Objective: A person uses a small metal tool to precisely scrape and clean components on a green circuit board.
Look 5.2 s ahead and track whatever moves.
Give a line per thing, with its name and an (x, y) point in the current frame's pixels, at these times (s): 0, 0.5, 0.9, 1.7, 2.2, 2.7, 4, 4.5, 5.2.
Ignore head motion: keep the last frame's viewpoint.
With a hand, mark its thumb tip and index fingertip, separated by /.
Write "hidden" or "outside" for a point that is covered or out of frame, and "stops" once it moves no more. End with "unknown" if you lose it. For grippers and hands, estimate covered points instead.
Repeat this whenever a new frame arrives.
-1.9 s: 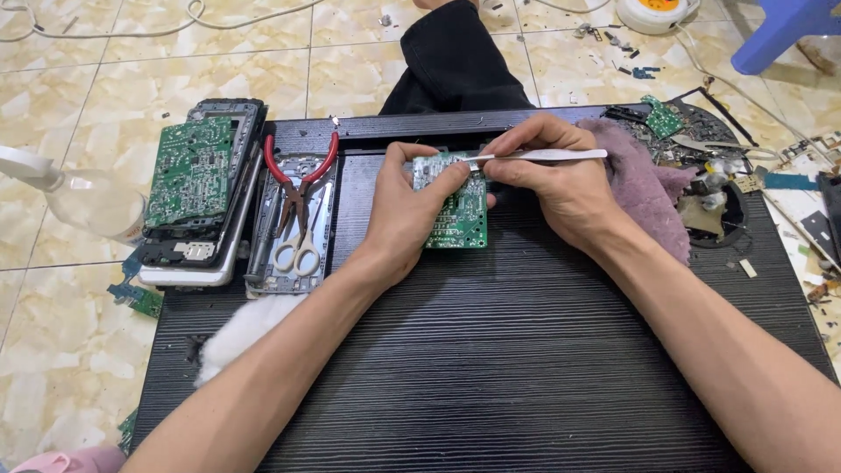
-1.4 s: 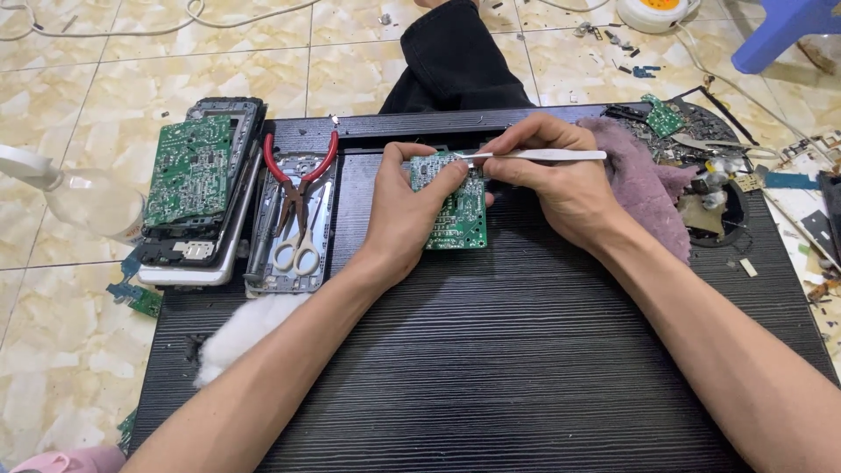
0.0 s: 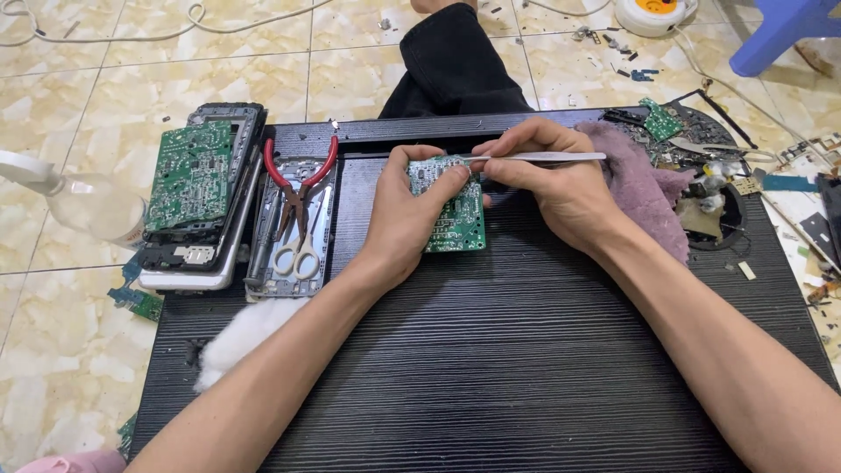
metal tweezers: (535, 156) (533, 159) (532, 160) (529, 148) (526, 142) (528, 142) stops
left hand: (481, 173)/(455, 155) (464, 173)/(444, 157) (461, 172)/(442, 157) (458, 167)/(435, 146) (468, 173)/(444, 151) (469, 173)/(444, 151) (466, 173)/(445, 153) (467, 173)/(441, 153) (461, 173)/(437, 156)
right hand: (483, 167)/(492, 149) (479, 173)/(489, 151) (479, 173)/(488, 148) (497, 162)/(504, 134) (501, 154)/(512, 136) (500, 154)/(511, 136) (493, 158)/(500, 140) (496, 156)/(502, 139) (489, 164)/(495, 146)

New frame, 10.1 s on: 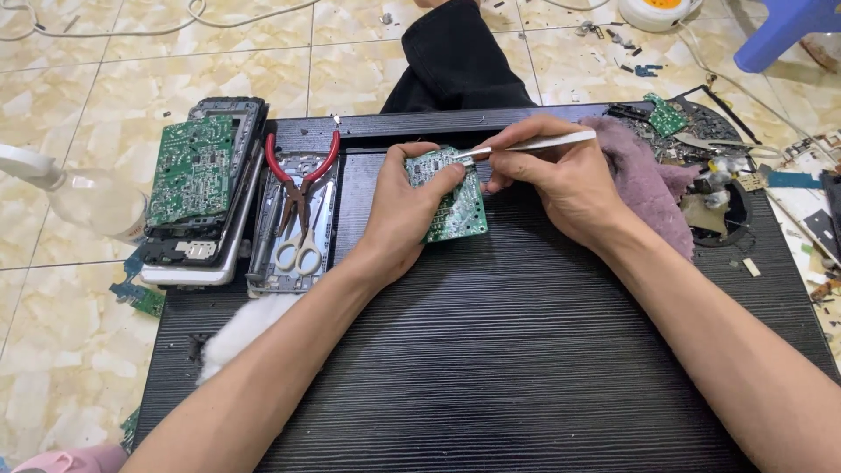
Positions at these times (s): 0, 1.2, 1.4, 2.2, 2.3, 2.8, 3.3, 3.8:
left hand: (456, 171)/(437, 151) (473, 175)/(442, 153) (474, 174)/(444, 151) (456, 172)/(432, 148) (457, 170)/(432, 148) (458, 170)/(435, 150) (456, 170)/(433, 148) (464, 174)/(437, 145)
right hand: (485, 162)/(490, 141) (491, 167)/(494, 146) (490, 164)/(492, 143) (497, 155)/(496, 136) (497, 154)/(496, 136) (493, 155)/(497, 138) (495, 160)/(495, 132) (499, 149)/(497, 129)

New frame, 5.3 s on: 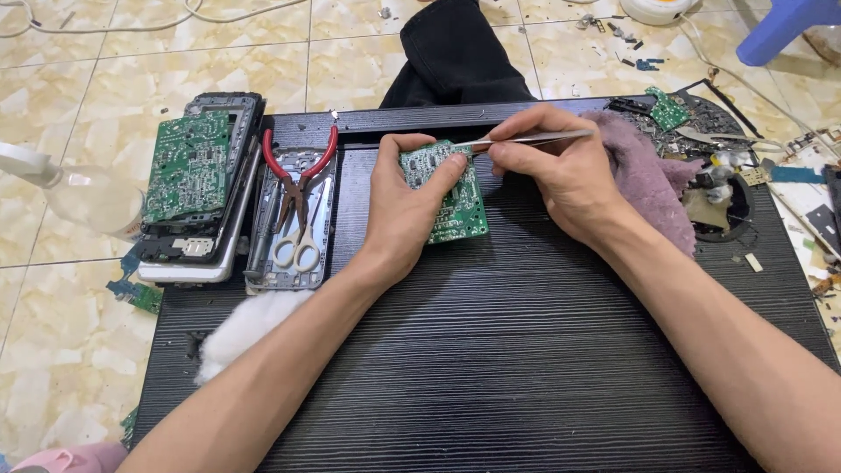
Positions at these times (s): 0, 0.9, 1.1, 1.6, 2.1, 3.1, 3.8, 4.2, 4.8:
right hand: (487, 151)/(493, 129) (494, 150)/(496, 133) (491, 154)/(493, 135) (481, 165)/(484, 147) (495, 153)/(497, 135) (491, 158)/(493, 142) (495, 148)/(496, 133) stops

